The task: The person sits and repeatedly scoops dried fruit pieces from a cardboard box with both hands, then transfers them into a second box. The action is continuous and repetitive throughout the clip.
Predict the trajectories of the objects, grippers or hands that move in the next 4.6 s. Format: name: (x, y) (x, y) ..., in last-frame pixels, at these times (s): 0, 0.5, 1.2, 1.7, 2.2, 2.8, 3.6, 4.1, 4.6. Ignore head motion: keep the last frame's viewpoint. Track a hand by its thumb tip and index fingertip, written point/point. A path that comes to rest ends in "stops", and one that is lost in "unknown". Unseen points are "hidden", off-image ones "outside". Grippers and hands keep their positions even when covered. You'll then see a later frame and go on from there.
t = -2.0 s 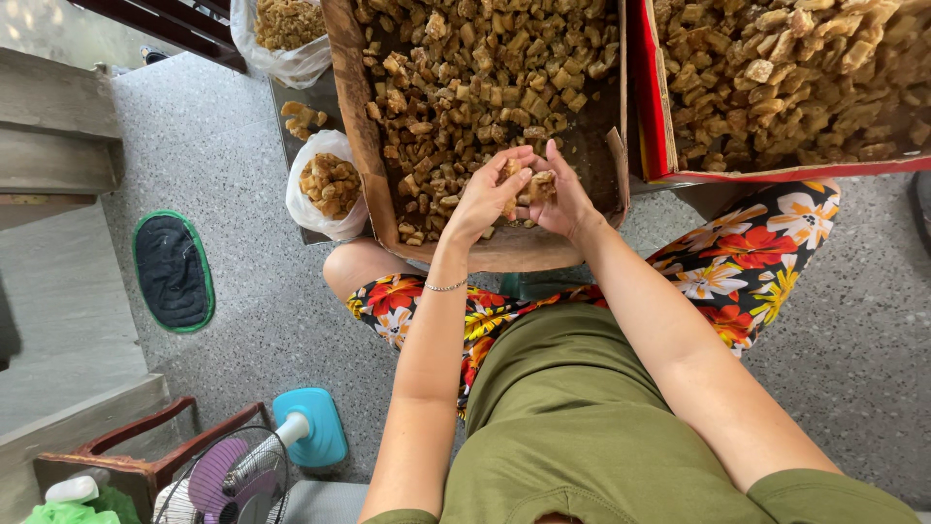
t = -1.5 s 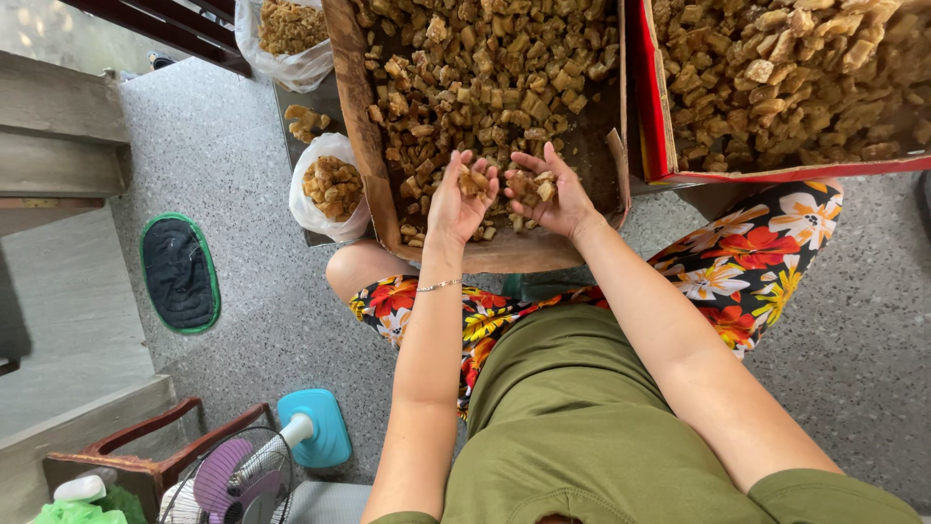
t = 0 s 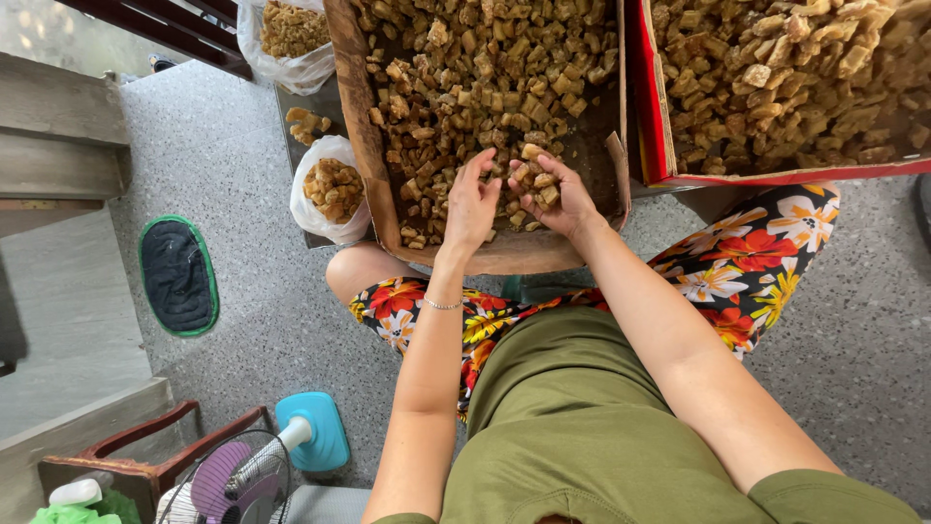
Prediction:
handful of dried fruit pieces: (535, 182) (699, 78) hidden hidden hidden hidden hidden hidden hidden
handful of dried fruit pieces: hidden hidden hidden hidden (512, 170) (520, 176) (520, 181) (535, 184) (536, 186)
left hand: (498, 186)/(492, 151) (500, 223)/(496, 199) (483, 136)/(440, 95) (497, 168)/(483, 133) (494, 172)/(502, 168) (505, 192)/(504, 169) (509, 181)/(507, 179) (525, 183)/(531, 172) (508, 157)/(522, 163)
right hand: (544, 157)/(531, 150) (737, 44)/(708, 56) (613, 93)/(602, 93) (567, 153)/(557, 152) (564, 144)/(540, 148) (543, 157)/(528, 163) (536, 166)/(524, 167) (563, 148)/(531, 156) (566, 144)/(525, 159)

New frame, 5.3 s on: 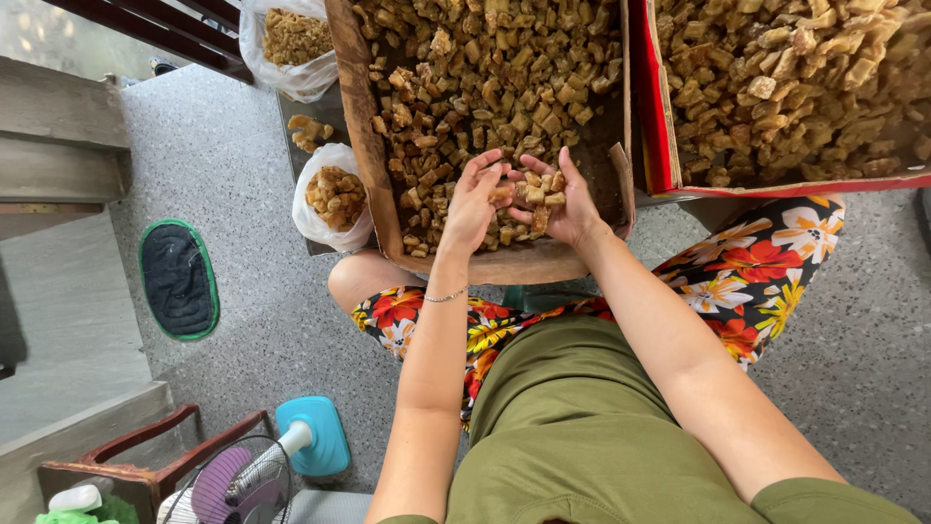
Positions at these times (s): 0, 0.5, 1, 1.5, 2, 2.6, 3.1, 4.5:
handful of dried fruit pieces: (540, 195) (538, 195) (539, 194) (696, 60) hidden hidden hidden hidden
handful of dried fruit pieces: hidden hidden hidden hidden hidden (482, 194) (535, 181) (543, 187)
left hand: (495, 169)/(501, 154) (502, 166)/(514, 163) (486, 179)/(489, 170) (506, 215)/(487, 176) (512, 216)/(495, 171) (483, 177)/(490, 180) (505, 174)/(514, 170) (477, 175)/(477, 156)
right hand: (570, 149)/(524, 160) (575, 149)/(522, 162) (561, 150)/(529, 168) (744, 17)/(708, 30) unknown

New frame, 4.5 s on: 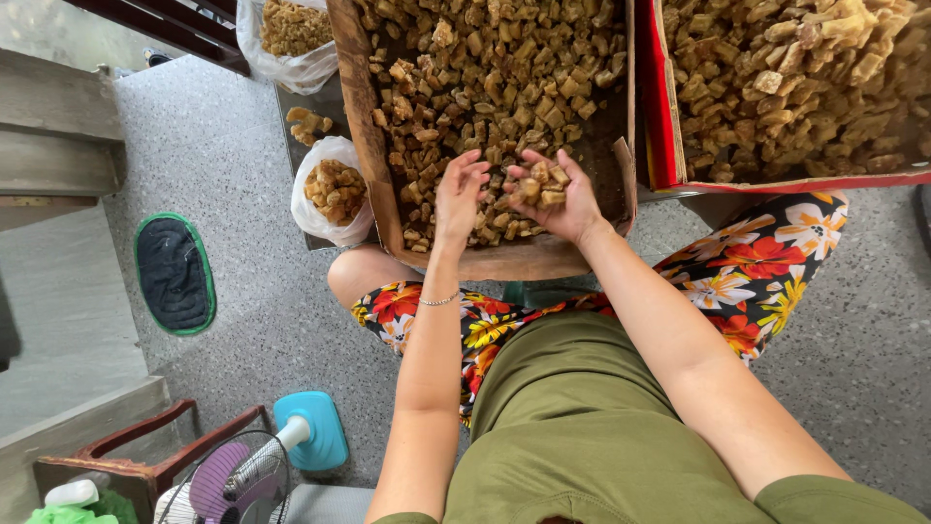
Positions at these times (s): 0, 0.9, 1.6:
handful of dried fruit pieces: (543, 185) (564, 174) (550, 180)
left hand: (476, 173)/(476, 154) (511, 208)/(519, 185) (529, 169)/(536, 151)
right hand: (565, 150)/(528, 153) (593, 145)/(564, 141) (581, 144)/(539, 144)

